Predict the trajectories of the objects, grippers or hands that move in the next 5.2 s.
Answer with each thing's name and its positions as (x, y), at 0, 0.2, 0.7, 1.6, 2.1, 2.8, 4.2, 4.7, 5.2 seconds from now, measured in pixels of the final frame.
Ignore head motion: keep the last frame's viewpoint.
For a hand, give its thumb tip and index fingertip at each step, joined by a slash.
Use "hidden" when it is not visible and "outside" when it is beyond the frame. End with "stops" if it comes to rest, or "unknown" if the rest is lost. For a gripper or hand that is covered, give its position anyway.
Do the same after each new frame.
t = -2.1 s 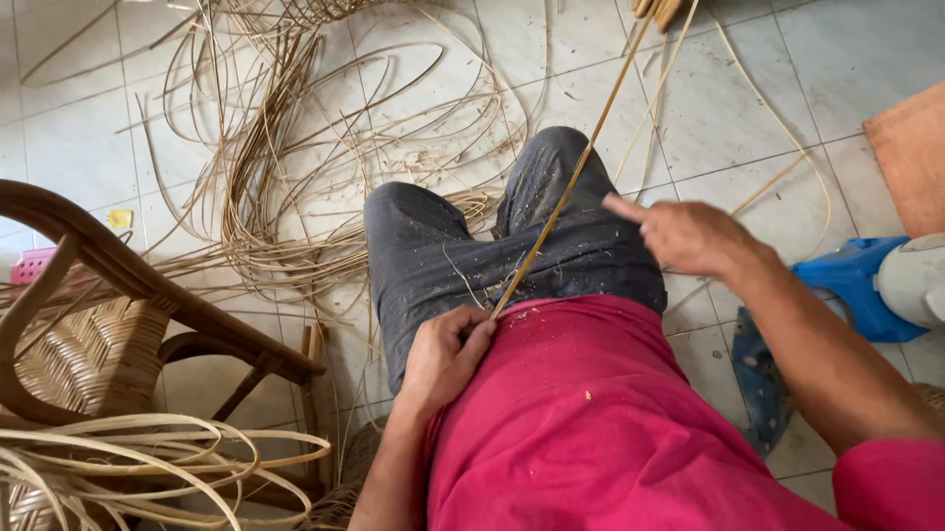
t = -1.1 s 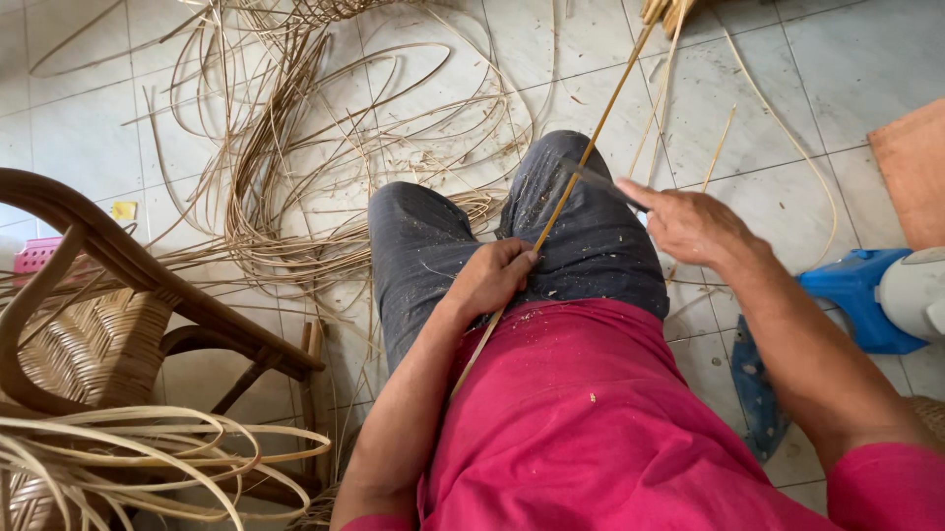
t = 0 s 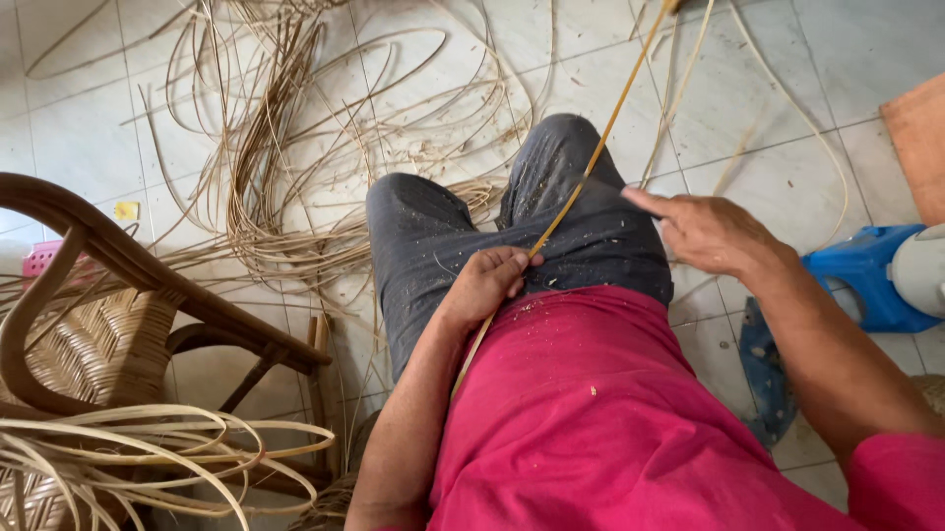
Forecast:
long knife with black handle: (626, 201) (594, 265) (618, 216) (636, 162) (628, 140) (591, 203) outside (888, 92) (648, 188)
long yellowish rattan strip: (598, 150) (598, 146) (597, 146) (578, 145) (650, 138) (607, 163) (845, 126) (840, 134) (650, 179)
left hand: (525, 260)/(541, 265) (526, 259)/(540, 265) (526, 255)/(538, 262) (528, 291)/(527, 283) (515, 324)/(521, 331) (522, 300)/(536, 273) (429, 59)/(445, 53) (444, 118)/(415, 47) (546, 241)/(548, 245)
right hand: (668, 224)/(628, 188) (634, 277)/(588, 255) (656, 240)/(619, 203) (670, 194)/(640, 150) (637, 148)/(587, 153) (601, 213)/(543, 204) outside/(863, 126) (866, 133)/(799, 131) (652, 199)/(599, 179)

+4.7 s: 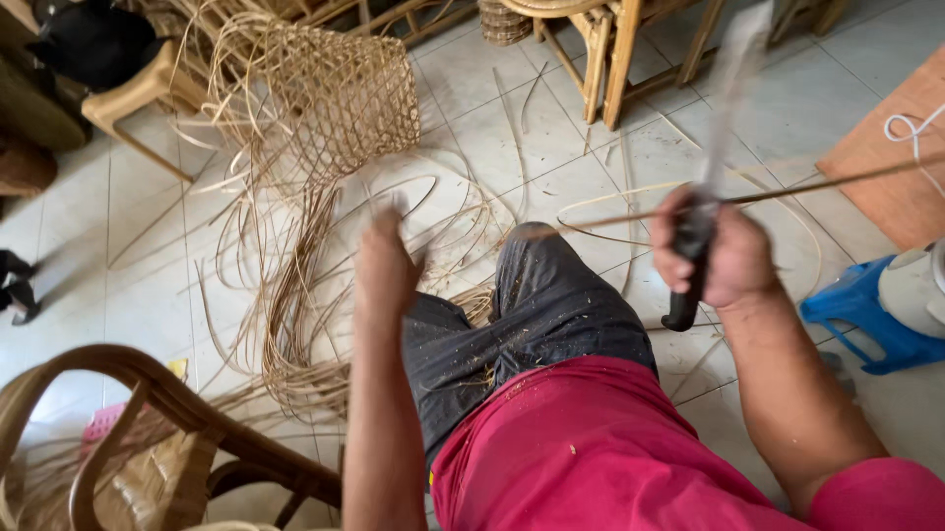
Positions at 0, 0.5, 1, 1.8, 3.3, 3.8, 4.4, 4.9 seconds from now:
long knife with black handle: (710, 177) (580, 269) (595, 302) (603, 308) (600, 323) (565, 364) (616, 284) (627, 262)
long yellowish rattan strip: (694, 208) (582, 262) (568, 268) (587, 272) (578, 279) (572, 317) (582, 244) (597, 227)
left hand: (425, 246)/(397, 204) (517, 324)/(521, 328) (499, 363)/(518, 360) (523, 371)/(525, 356) (508, 389)/(517, 377) (513, 386)/(526, 366) (513, 360)/(524, 372) (516, 374)/(528, 393)
right hand: (710, 204)/(668, 211) (584, 277)/(544, 269) (582, 290)/(546, 271) (588, 301)/(558, 272) (581, 321)/(546, 304) (559, 374)/(525, 346) (593, 264)/(561, 237) (615, 240)/(579, 209)

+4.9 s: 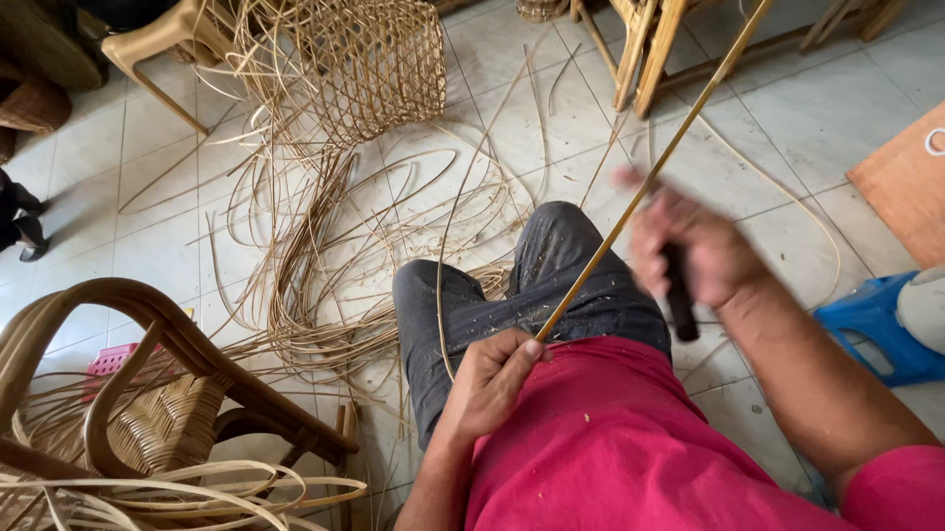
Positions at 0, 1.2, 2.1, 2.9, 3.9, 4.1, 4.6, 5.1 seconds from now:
long knife with black handle: (666, 236) (739, 148) (695, 185) (686, 206) (674, 250) (598, 344) (707, 244) (679, 233)
long yellowish rattan strip: (638, 199) (671, 192) (667, 199) (659, 202) (662, 226) (650, 288) (673, 214) (652, 208)
left hand: (538, 343)/(547, 363) (519, 321)/(523, 315) (557, 320)/(572, 324) (547, 343)/(564, 355) (572, 342)/(576, 337) (576, 340)/(576, 336) (552, 344)/(566, 341) (556, 346)/(570, 352)
right hand: (658, 212)/(620, 180) (748, 131)/(713, 132) (701, 200)/(664, 159) (696, 212)/(655, 182) (668, 240)/(634, 199) (605, 344)/(570, 315) (705, 223)/(662, 200) (678, 218)/(638, 187)

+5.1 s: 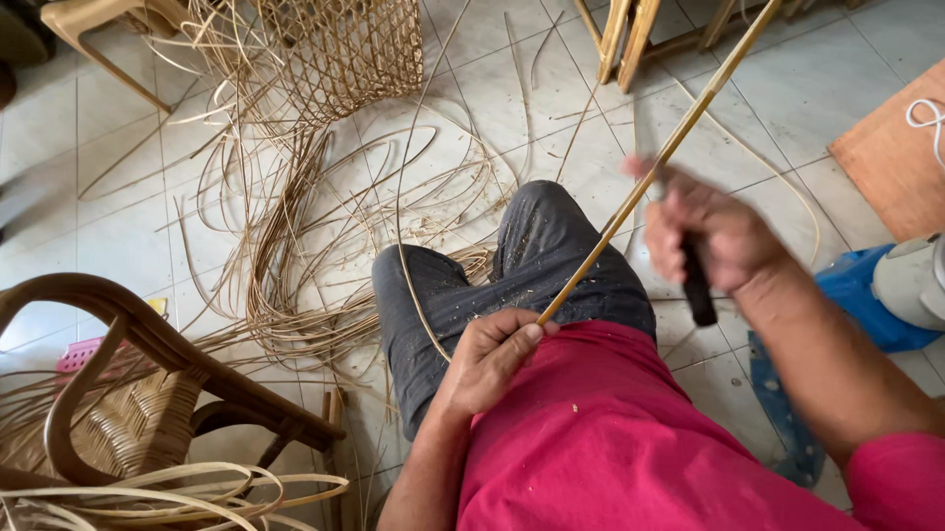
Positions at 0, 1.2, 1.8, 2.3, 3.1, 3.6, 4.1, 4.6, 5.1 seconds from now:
long knife with black handle: (669, 214) (585, 331) (574, 300) (713, 159) (649, 180) (646, 259) (654, 259) (626, 296) (677, 175)
long yellowish rattan strip: (642, 187) (597, 249) (616, 247) (629, 205) (646, 202) (623, 215) (631, 211) (629, 214) (631, 206)
left hand: (541, 332)/(556, 337) (520, 317)/(533, 335) (521, 337)/(524, 354) (454, 360)/(463, 379) (544, 339)/(549, 321) (534, 331)/(553, 342) (548, 330)/(555, 327) (538, 334)/(552, 343) (512, 343)/(527, 345)
right hand: (669, 198)/(628, 165) (572, 312)/(534, 281) (583, 320)/(538, 287) (726, 168)/(676, 134) (647, 212)/(621, 190) (629, 243)/(588, 216) (637, 236)/(594, 197) (606, 295)/(554, 250) (682, 199)/(647, 138)

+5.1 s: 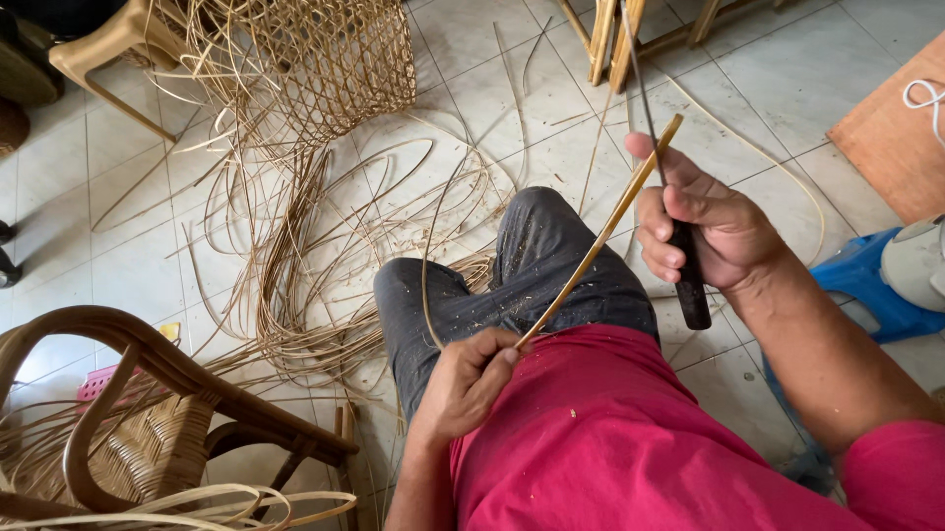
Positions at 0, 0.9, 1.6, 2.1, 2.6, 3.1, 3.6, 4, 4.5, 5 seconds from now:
long knife with black handle: (663, 177) (564, 311) (554, 308) (617, 245) (654, 216) (607, 225) (605, 291) (609, 295) (593, 338) (592, 315)
long yellowish rattan strip: (620, 209) (606, 251) (604, 256) (594, 259) (609, 258) (571, 264) (570, 259) (559, 252) (575, 259) (560, 253)
left hand: (512, 351)/(528, 352) (551, 320)/(564, 325) (557, 319)/(557, 317) (542, 318)/(547, 321) (551, 322)/(564, 323) (527, 333)/(543, 332) (532, 329)/(546, 334) (524, 328)/(543, 336) (538, 329)/(552, 331) (516, 328)/(536, 335)
right hand: (669, 200)/(632, 141) (566, 323)/(528, 270) (559, 327)/(526, 277) (619, 261)/(583, 226) (650, 205)/(596, 201) (594, 228)/(570, 222) (583, 274)/(543, 246) (588, 277)/(544, 240) (570, 322)/(519, 298) (567, 298)/(525, 272)

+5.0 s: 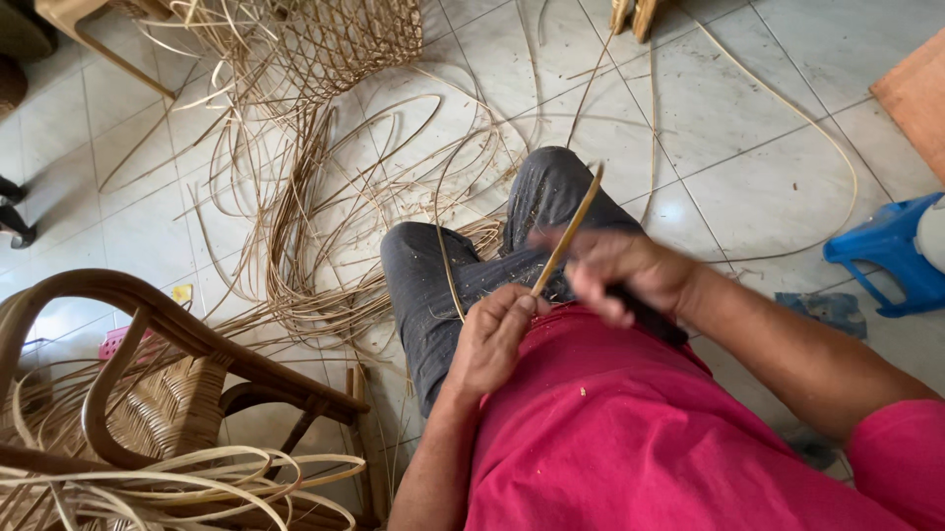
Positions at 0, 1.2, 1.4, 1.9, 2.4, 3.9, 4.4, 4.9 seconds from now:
long knife with black handle: (608, 288) (555, 248) (561, 261) (583, 260) (568, 296) (600, 255) (579, 236) (569, 279)
long yellowish rattan strip: (576, 221) (544, 225) (540, 231) (534, 237) (530, 241) (541, 238) (533, 238) (530, 238)
left hand: (527, 300)/(548, 308) (508, 300)/(519, 284) (516, 294)/(530, 282) (520, 314)/(533, 267) (524, 314)/(535, 264) (511, 304)/(535, 296) (485, 329)/(503, 340) (478, 336)/(497, 346)
right hand: (582, 269)/(538, 241) (558, 258)/(521, 228) (553, 258)/(521, 232) (573, 259)/(541, 240) (548, 296)/(523, 293) (590, 265)/(568, 233) (598, 252)/(580, 236) (590, 290)/(566, 279)

